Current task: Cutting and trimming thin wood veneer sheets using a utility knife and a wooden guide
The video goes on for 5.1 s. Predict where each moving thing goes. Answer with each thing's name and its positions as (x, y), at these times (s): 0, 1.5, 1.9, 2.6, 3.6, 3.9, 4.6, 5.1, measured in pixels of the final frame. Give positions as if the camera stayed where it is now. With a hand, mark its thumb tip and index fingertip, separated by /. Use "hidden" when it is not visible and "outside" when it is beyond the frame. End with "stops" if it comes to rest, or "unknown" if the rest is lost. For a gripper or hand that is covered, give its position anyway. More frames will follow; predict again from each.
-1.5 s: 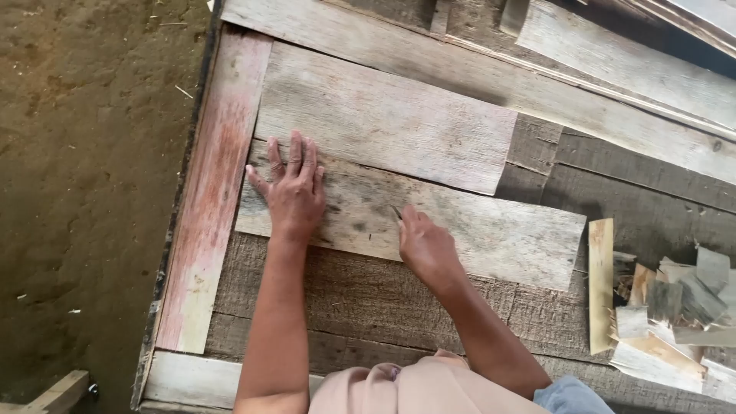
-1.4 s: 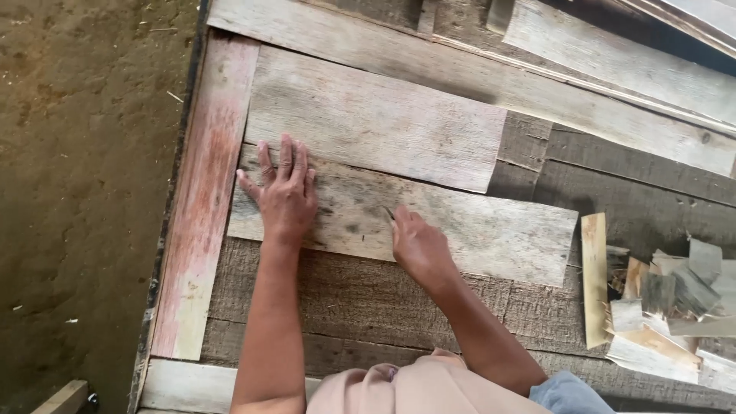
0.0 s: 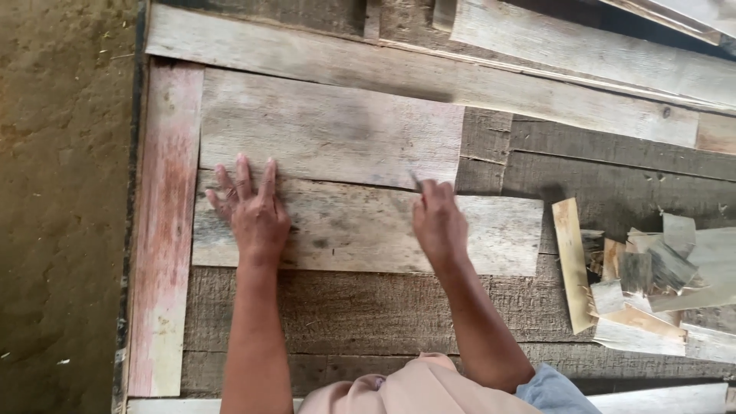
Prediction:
red utility knife: (421, 190) (453, 184) (456, 273) (588, 307) (662, 257) (637, 247) (656, 237) (706, 247)
bunch of small veneer scraps: (646, 265) (646, 265) (646, 265) (646, 265) (650, 267) (633, 263) (635, 262) (671, 273)
left hand: (276, 193)/(271, 159) (262, 189)/(259, 159) (402, 280)/(413, 259) (544, 312)/(544, 288) (579, 290)/(568, 262) (581, 285)/(572, 269) (600, 264)/(596, 250) (620, 262)/(599, 236)
right hand: (419, 199)/(423, 188) (445, 181)/(448, 178) (457, 275)/(456, 265) (580, 299)/(589, 295) (650, 260)/(658, 249) (617, 263)/(639, 236) (635, 255)/(656, 218) (685, 246)/(706, 219)

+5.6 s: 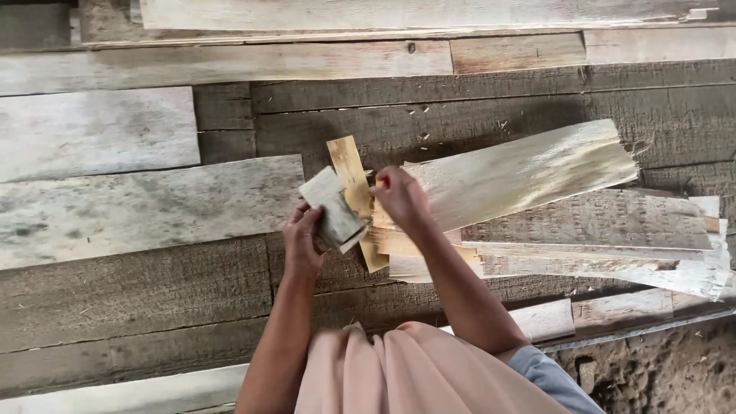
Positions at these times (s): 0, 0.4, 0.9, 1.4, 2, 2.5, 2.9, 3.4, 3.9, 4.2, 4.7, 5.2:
red utility knife: (382, 184) (372, 202) (375, 217) (367, 204) (411, 256) (512, 266) (526, 275) (536, 258) (562, 235) (538, 222) (552, 205) (555, 221)
narrow yellowish wooden guide strip: (358, 201) (367, 207) (298, 318) stops
long white veneer sheet: (561, 269) (561, 269) (561, 269) (561, 269) (561, 269) (561, 269) (561, 269) (561, 269) (561, 269) (561, 269) (525, 187) (530, 194)
bunch of small veneer scraps: (333, 210) (310, 217) (301, 242) (299, 257) (394, 276) (449, 285) stops
orange-brown veneer strip: (512, 259) (512, 259) (512, 259) (512, 259) (512, 259) (496, 239) (480, 238) (478, 225) (488, 207) (483, 202) (547, 196) (547, 196)
left hand: (318, 209)/(315, 204) (297, 210)/(290, 205) (288, 232)/(280, 229) (286, 249)/(281, 242) (388, 277)/(375, 264) (401, 261)/(402, 254) (363, 227)/(329, 218) (357, 205)/(334, 202) (375, 206)/(334, 194) (417, 207)/(407, 204) (414, 188)/(406, 192) (419, 205)/(414, 203)
right hand: (371, 189)/(379, 180) (355, 202)/(368, 197) (374, 220)/(356, 192) (361, 202)/(357, 196) (411, 279)/(404, 247) (499, 255)/(502, 259) (546, 241)/(545, 254) (546, 232)/(556, 244) (555, 216)/(564, 220) (545, 193)/(550, 196) (535, 192)/(538, 198) (561, 192)/(562, 190)

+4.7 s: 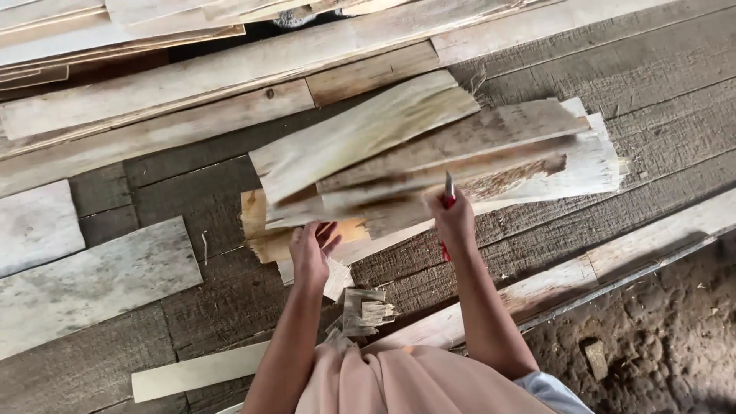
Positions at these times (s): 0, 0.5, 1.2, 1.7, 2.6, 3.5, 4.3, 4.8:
red utility knife: (449, 209) (452, 223) (431, 267) (323, 300) (313, 358) (314, 363) (282, 265) (315, 267)
narrow yellowish wooden guide strip: (207, 367) (207, 367) (207, 367) (207, 367) (194, 383) (227, 407) (260, 284) (251, 289)
long white veneer sheet: (437, 195) (443, 202) (373, 288) (266, 289) (124, 316) (141, 345) (137, 355) (135, 354)
bunch of small veneer scraps: (361, 306) (361, 306) (361, 306) (361, 306) (370, 310) (432, 264) stops
left hand: (315, 221)/(313, 226) (325, 237)/(324, 235) (226, 309)/(230, 294) (221, 339)/(229, 330) (70, 377)/(84, 368) (77, 402)/(94, 397) (236, 320)/(209, 296) (266, 316)/(240, 282)
right hand: (429, 200)/(436, 205) (444, 195)/(453, 193) (411, 277)/(422, 258) (306, 294)/(309, 284) (296, 364)/(273, 333) (284, 373)/(294, 374) (276, 268)/(269, 255) (308, 267)/(298, 255)

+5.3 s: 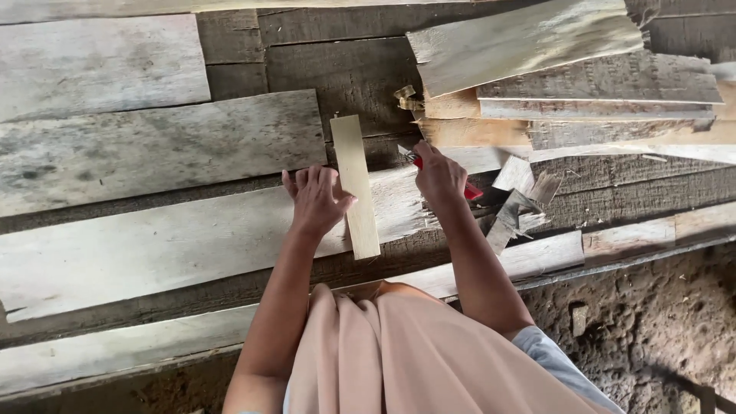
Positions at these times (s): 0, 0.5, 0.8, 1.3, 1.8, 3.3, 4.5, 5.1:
red utility knife: (432, 171) (375, 228) (385, 220) (395, 213) (386, 231) (389, 242) (371, 180) (372, 208)
narrow yellowish wooden guide strip: (355, 186) (361, 177) (364, 162) (381, 173) (360, 182) (361, 189) (355, 199) (352, 199)
long white veneer sheet: (209, 238) (212, 235) (220, 226) (222, 222) (225, 221) (231, 223) (221, 227) (214, 227)
left hand: (349, 201)/(334, 178) (338, 201)/(342, 171) (345, 240)/(343, 187) (348, 223)/(346, 177) (355, 217)/(356, 172) (369, 213)/(360, 174) (357, 230)/(352, 179) (355, 231)/(351, 180)
right hand: (426, 170)/(418, 153) (364, 222)/(375, 190) (365, 213)/(386, 178) (384, 219)/(401, 181) (360, 230)/(379, 196) (367, 252)/(380, 222) (365, 183)/(368, 179) (359, 187)/(364, 187)

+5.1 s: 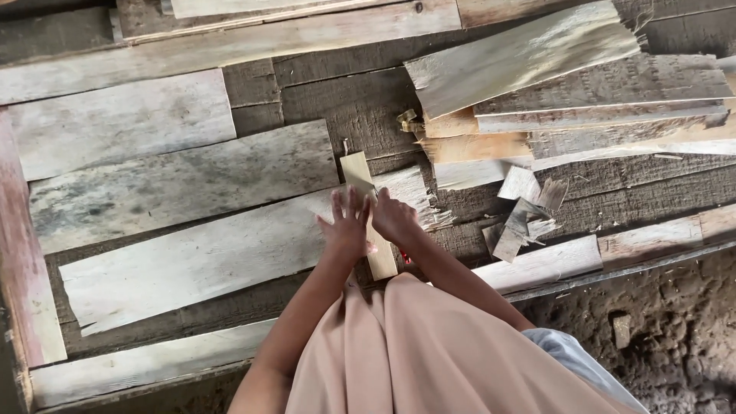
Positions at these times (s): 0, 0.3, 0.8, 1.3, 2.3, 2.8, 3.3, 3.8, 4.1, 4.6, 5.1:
red utility knife: (389, 223) (392, 235) (402, 259) (384, 217) (388, 227) (393, 247) (402, 266) (385, 217) (390, 231) (397, 255) (406, 264)
right hand: (375, 204)/(381, 204) (388, 230)/(391, 227) (399, 258)/(402, 256) (374, 198)/(376, 197) (368, 205)/(377, 204) (391, 247)/(394, 234) (396, 269)/(400, 266) (371, 195)/(375, 195) (373, 212)/(379, 210) (392, 260)/(397, 254) (402, 269)/(405, 260)

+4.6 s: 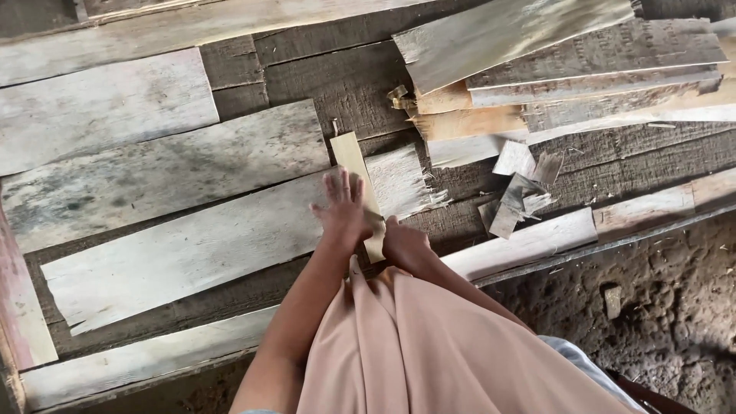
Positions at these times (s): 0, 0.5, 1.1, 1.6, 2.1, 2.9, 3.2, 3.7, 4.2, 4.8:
red utility knife: (393, 235) (403, 244) (428, 187) (434, 194) (396, 231) (393, 233) (391, 233) (396, 238) (432, 201) (438, 186)
long white veneer sheet: (236, 238) (236, 237) (236, 237) (237, 238) (238, 237) (231, 237) (230, 235) (229, 236) (216, 238) (199, 241)
frayed white veneer offcut: hidden hidden hidden hidden hidden hidden hidden hidden (392, 176) (479, 192)
right hand: (388, 241)/(393, 234) (399, 249)/(401, 240) (419, 191)/(429, 183) (417, 193)/(425, 186) (385, 228)/(396, 228) (382, 225)/(393, 231) (383, 229)/(393, 231) (387, 236)/(395, 237) (415, 189)/(426, 188) (438, 186)/(441, 180)

